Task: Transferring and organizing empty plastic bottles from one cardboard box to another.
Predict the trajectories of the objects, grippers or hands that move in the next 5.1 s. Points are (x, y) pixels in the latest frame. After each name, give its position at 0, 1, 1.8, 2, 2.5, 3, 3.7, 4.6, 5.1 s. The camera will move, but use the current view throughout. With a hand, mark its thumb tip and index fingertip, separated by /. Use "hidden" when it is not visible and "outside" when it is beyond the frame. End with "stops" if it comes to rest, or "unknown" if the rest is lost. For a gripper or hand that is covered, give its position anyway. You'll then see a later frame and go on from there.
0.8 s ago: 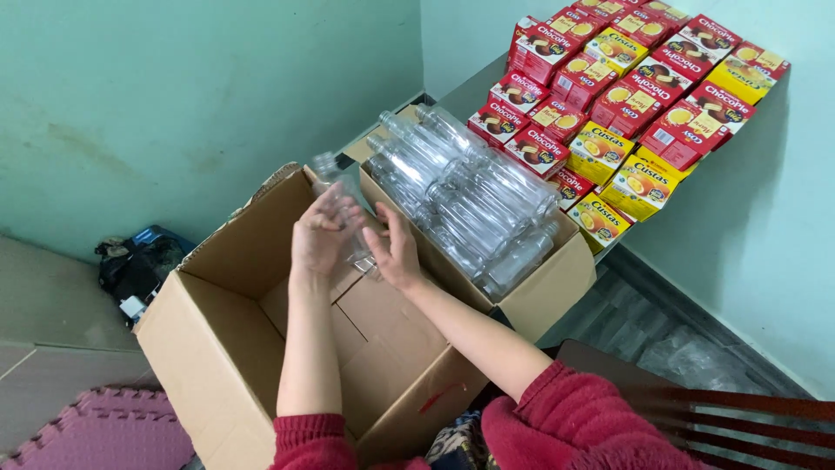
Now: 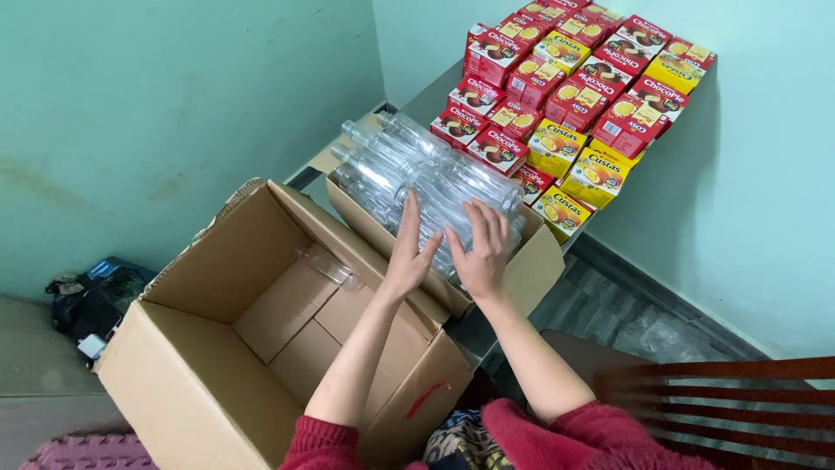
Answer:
clear empty plastic bottle: (327, 265) (327, 265) (327, 265) (327, 265) (290, 282) (291, 209) (398, 112) (375, 151) (376, 153)
left hand: (444, 235)/(412, 190) (441, 231)/(414, 197) (316, 270)/(306, 245) (314, 283)/(307, 256) (290, 267)/(259, 282) (317, 242)/(261, 226) (430, 194)/(405, 160) (427, 194)/(405, 162) (421, 189)/(397, 158)
right hand: (445, 225)/(463, 202) (468, 219)/(483, 198) (302, 272)/(310, 234) (306, 269)/(315, 235) (303, 275)/(312, 246) (314, 239)/(318, 216) (403, 135)/(415, 107) (401, 150)/(413, 133) (397, 141)/(416, 126)

